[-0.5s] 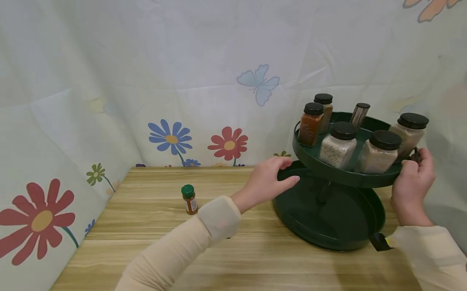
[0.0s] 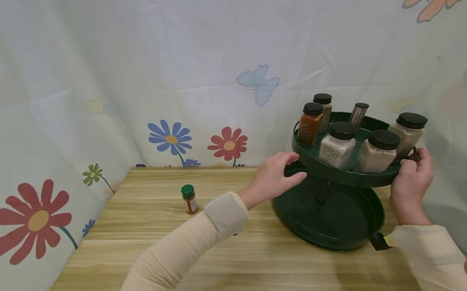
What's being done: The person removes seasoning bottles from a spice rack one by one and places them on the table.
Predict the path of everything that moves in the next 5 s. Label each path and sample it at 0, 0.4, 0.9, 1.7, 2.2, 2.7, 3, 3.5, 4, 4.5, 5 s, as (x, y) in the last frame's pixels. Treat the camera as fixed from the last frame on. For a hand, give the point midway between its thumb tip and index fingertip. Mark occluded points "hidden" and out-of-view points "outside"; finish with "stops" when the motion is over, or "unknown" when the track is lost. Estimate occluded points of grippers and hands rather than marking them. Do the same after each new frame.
left hand: (303, 165) (309, 160) (314, 158) (325, 153) (331, 151) (334, 152) stops

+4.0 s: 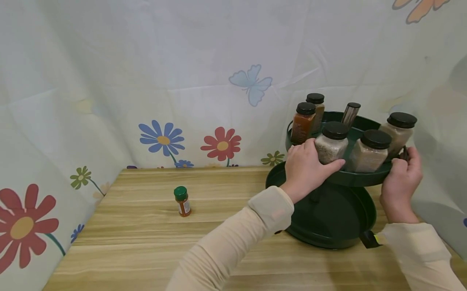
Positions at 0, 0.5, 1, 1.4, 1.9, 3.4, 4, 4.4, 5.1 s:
black-lidded jar of white speckled seasoning: (331, 145) (331, 145) (331, 144) (331, 144) (330, 144) (322, 133) (312, 131) (297, 135) (287, 145)
left hand: (330, 153) (330, 152) (330, 153) (329, 152) (329, 151) (324, 137) (315, 134) (302, 138) (291, 146)

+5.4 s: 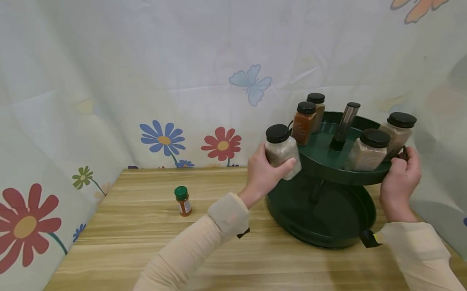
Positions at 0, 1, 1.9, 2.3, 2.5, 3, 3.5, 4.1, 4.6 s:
black-lidded jar of white speckled seasoning: (282, 151) (264, 168) (249, 180) (244, 184) (242, 186) (236, 190) (230, 195) (222, 197) (218, 198)
left hand: (286, 152) (270, 168) (255, 179) (250, 183) (248, 184) (242, 187) (235, 192) (227, 194) (223, 195)

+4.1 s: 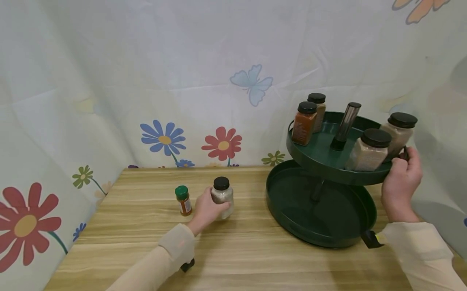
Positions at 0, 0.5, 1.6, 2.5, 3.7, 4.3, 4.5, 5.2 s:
black-lidded jar of white speckled seasoning: (223, 197) (219, 198) (213, 198) stops
left hand: (227, 194) (223, 195) (218, 195) (215, 194) stops
right hand: (401, 150) (402, 151) (403, 151) (401, 151) (402, 151) (397, 152) (395, 151) (390, 151)

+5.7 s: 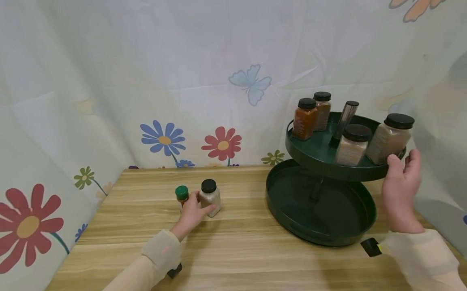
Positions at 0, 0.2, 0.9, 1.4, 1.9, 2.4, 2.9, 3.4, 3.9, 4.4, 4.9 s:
left hand: (212, 196) (212, 197) (206, 194) (212, 192) (222, 190) (235, 184) (251, 176) (265, 171) (276, 164) (284, 160) (292, 158)
right hand: (402, 151) (405, 148) (396, 142) (398, 142) (396, 144) (394, 147) (390, 150) (389, 150) stops

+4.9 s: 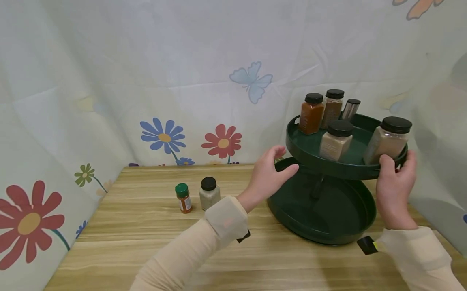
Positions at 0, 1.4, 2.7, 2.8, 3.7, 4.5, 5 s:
black-lidded square jar of beige powder: (336, 141) (336, 141) (334, 141) (334, 141) (334, 141) (332, 138) (328, 135)
left hand: (293, 156) (318, 144) (334, 143) (334, 143) (335, 149) (333, 145) (331, 139)

